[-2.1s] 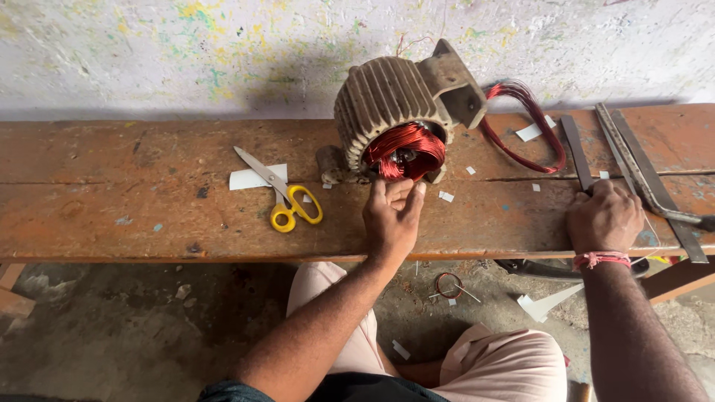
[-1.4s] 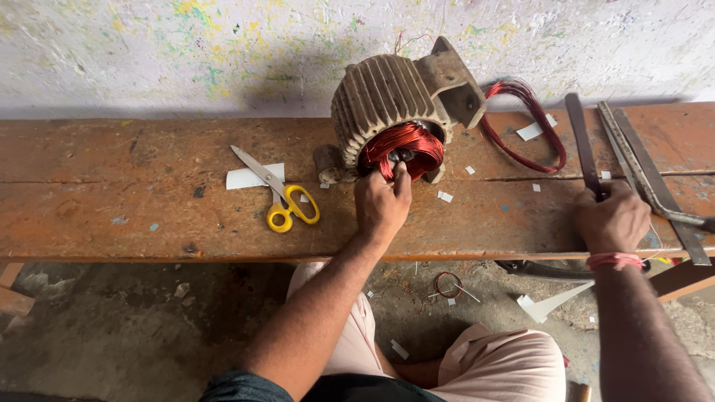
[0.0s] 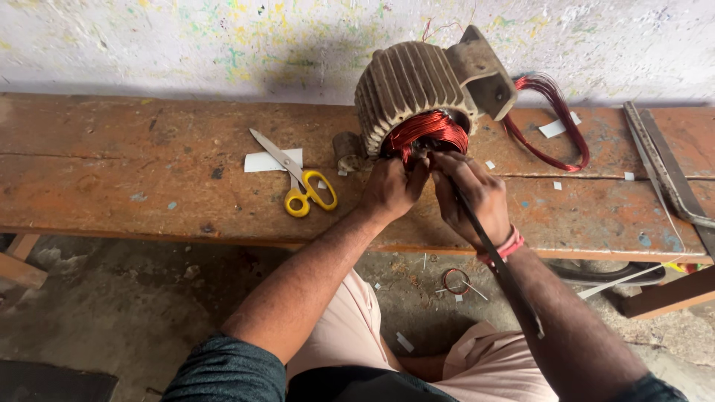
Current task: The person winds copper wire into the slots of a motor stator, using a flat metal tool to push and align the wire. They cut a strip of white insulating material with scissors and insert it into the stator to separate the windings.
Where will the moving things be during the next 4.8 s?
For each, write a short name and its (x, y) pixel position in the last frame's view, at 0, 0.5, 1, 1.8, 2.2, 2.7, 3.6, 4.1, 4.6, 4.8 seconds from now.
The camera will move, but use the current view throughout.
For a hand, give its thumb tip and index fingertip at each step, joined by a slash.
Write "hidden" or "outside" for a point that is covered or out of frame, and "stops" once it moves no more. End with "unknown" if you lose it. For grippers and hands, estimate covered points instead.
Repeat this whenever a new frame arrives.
long flat dark metal tool: (487, 243) (488, 219) (489, 212) (483, 261) (490, 263) (506, 244) (485, 231) (453, 216) (479, 256) (480, 259)
left hand: (425, 161)/(424, 171) (430, 161)/(425, 162) (430, 164)/(428, 162) (428, 171)/(428, 168) (428, 163)/(424, 175) (422, 157)/(424, 162) (423, 167)/(420, 173) (423, 176)/(412, 169) (435, 188)/(414, 181) (436, 188)/(412, 191)
right hand: (441, 168)/(441, 154) (438, 157)/(439, 144) (443, 154)/(437, 144) (452, 197)/(443, 182) (453, 201)/(447, 183) (467, 205)/(461, 193) (434, 171)/(430, 155) (425, 168)/(425, 150) (440, 196)/(432, 177) (442, 206)/(435, 188)

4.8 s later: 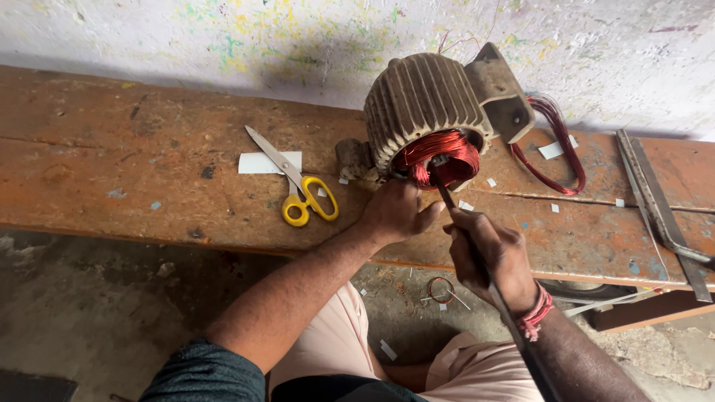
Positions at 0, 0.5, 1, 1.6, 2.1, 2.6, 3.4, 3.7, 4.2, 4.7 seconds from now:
long flat dark metal tool: (492, 287) (537, 255) (508, 262) (489, 233) (498, 290) (504, 267) (588, 200) stops
left hand: (441, 206)/(415, 206) (443, 196)/(425, 203) (434, 186)/(422, 200) (431, 194)/(423, 186) (436, 195)/(416, 191) (435, 196)/(419, 181) (435, 191)/(425, 188) (428, 197)/(420, 196) (411, 192)/(415, 171) (409, 216)/(406, 186)
right hand: (457, 230)/(451, 212) (495, 214)/(487, 209) (459, 199)/(460, 186) (444, 173)/(440, 162) (458, 221)/(454, 203) (503, 242)/(494, 233) (482, 218)/(486, 193) (431, 207)/(433, 157) (427, 189)/(431, 167) (437, 199)/(440, 173)

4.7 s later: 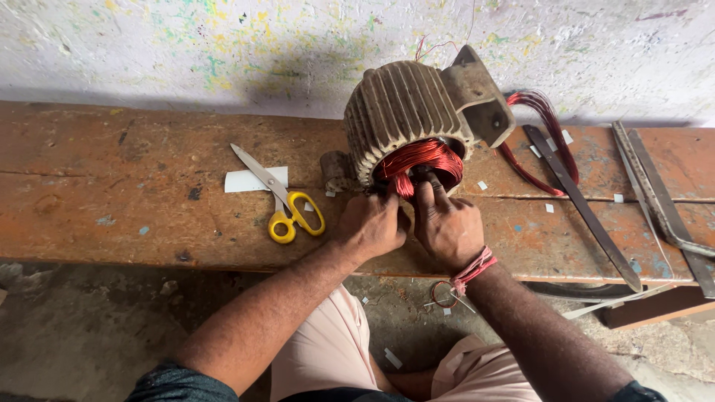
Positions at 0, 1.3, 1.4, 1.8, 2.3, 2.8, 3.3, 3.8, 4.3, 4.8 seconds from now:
left hand: (398, 225)/(392, 194) (400, 216)/(394, 203) (400, 217)/(395, 208) (403, 220)/(398, 186) (401, 220)/(397, 201) (404, 212)/(398, 203) (404, 212)/(401, 191) (401, 212)/(401, 196) (402, 211)/(399, 188) (396, 223)/(391, 197)
right hand: (422, 206)/(423, 180) (415, 203)/(415, 190) (416, 200)/(413, 179) (422, 201)/(417, 172) (418, 202)/(411, 176) (418, 219)/(410, 187) (426, 215)/(417, 184) (416, 208)/(419, 180) (410, 201)/(414, 172) (417, 200)/(418, 178)

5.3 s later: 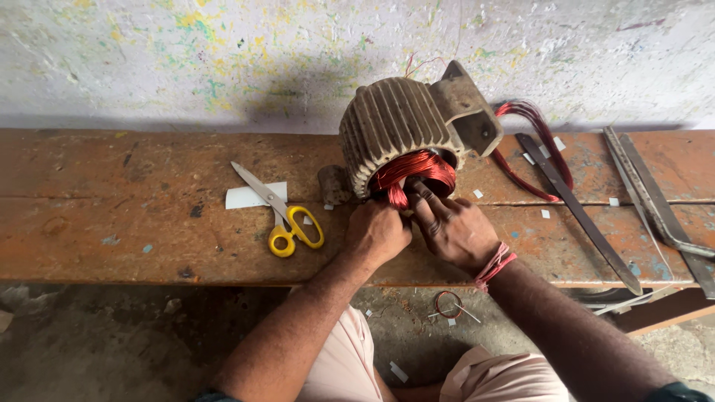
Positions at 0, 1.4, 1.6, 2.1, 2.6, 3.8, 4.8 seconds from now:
left hand: (405, 224)/(399, 216) (396, 219)/(376, 188) (414, 193)/(347, 139) (398, 182)/(356, 138) (403, 182)/(367, 136) (397, 180)/(361, 143) (527, 120)/(466, 65)
right hand: (427, 219)/(416, 192) (418, 210)/(412, 191) (423, 208)/(416, 197) (403, 206)/(411, 185) (390, 200)/(412, 191) (415, 202)/(411, 182) (433, 229)/(463, 180)

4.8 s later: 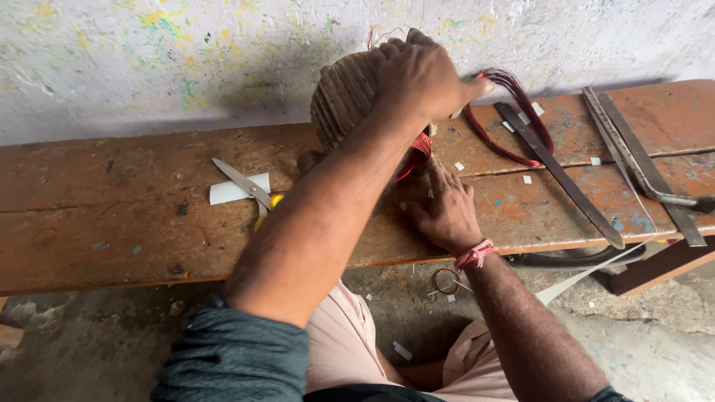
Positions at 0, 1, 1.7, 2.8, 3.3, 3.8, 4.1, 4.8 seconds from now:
long flat dark metal tool: (554, 168) (554, 168) (554, 168) (554, 168) (554, 168) (554, 168) (548, 170) (581, 121)
finned motor stator with copper windings: (377, 109) (382, 135) (379, 131) (372, 136) (360, 121) (369, 117) stops
left hand: (486, 85)/(422, 36) (441, 155)/(491, 104) (419, 188)/(324, 158) (305, 147)/(294, 111) (289, 81)/(308, 86) (289, 191)/(288, 189) (370, 234)/(364, 188) (401, 211)/(377, 166)
right hand: (409, 205)/(433, 153) (438, 179)/(449, 156) (423, 175)/(423, 133) (417, 235)/(424, 181) (322, 268)/(315, 195) (525, 214)/(529, 212) (564, 206)/(574, 197) (576, 189)/(585, 188)

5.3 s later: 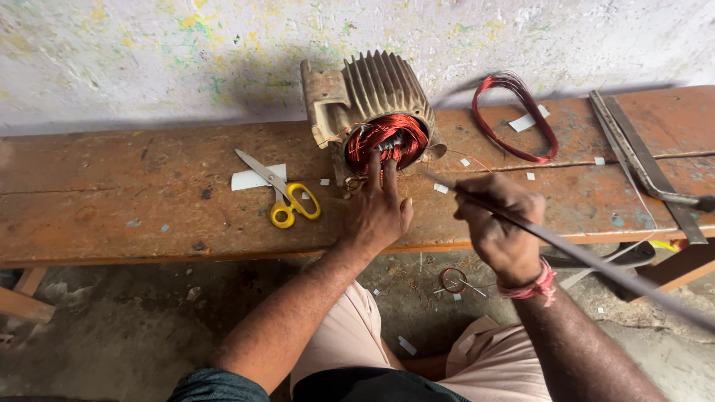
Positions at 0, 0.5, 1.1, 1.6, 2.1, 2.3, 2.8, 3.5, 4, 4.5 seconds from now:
long flat dark metal tool: (547, 237) (558, 149) (533, 201) (506, 179) (479, 226) (475, 203) (439, 176) (448, 197) (495, 211) (435, 189)
left hand: (408, 201)/(385, 159) (404, 205)/(391, 165) (400, 194)/(389, 162) (399, 187)/(388, 151) (396, 189)/(388, 163) (398, 188)/(390, 151) (402, 195)/(391, 156) (394, 189)/(381, 155) (394, 189)/(384, 154) (399, 195)/(384, 152)
right hand: (468, 192)/(461, 187) (474, 190)/(467, 179) (450, 174)/(444, 164) (429, 154)/(426, 141) (435, 186)/(427, 178) (434, 171)/(425, 154) (402, 139)/(400, 129) (415, 165)/(410, 154) (445, 170)/(434, 161) (402, 142)/(399, 134)

